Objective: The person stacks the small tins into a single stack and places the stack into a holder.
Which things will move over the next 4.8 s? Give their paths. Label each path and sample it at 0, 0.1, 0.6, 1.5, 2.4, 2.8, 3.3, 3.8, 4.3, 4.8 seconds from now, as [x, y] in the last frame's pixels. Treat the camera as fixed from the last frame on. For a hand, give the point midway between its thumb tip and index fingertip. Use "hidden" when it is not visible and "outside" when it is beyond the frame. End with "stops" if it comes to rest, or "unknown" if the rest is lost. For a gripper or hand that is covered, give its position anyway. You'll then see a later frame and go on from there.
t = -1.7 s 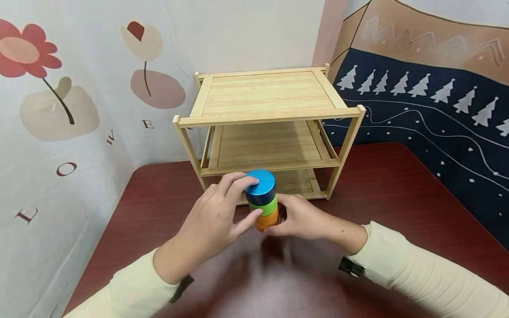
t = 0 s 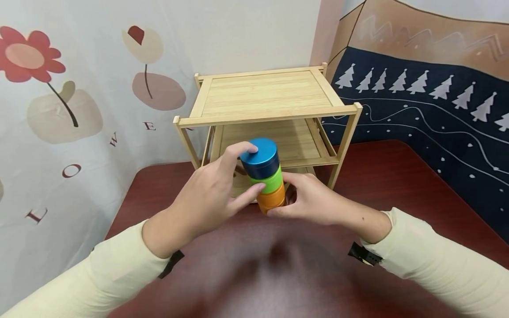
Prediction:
stack of blue, green and orange tins: [266, 178] [266, 177] [264, 173] [262, 163] [258, 129] [259, 112] [261, 95] [262, 73] [262, 63] hidden
left hand: [251, 169] [251, 168] [250, 160] [248, 148] [243, 105] [243, 86] [246, 64] [254, 38] [254, 30] unknown
right hand: [260, 203] [260, 202] [260, 198] [255, 190] [252, 162] [252, 148] [253, 131] [254, 111] [253, 102] unknown

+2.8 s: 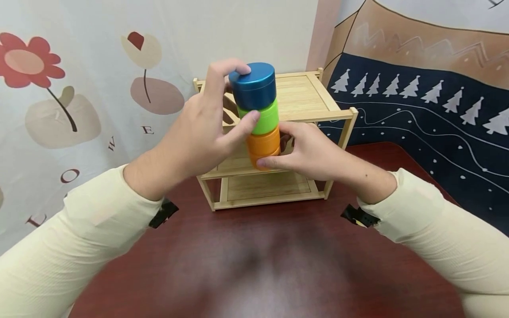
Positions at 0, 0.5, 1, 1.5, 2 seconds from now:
stack of blue, green and orange tins: [259, 117] [261, 101] [262, 79] [262, 70] hidden
left hand: [244, 93] [248, 72] [255, 47] [255, 39] unknown
right hand: [252, 151] [253, 135] [254, 116] [253, 107] unknown

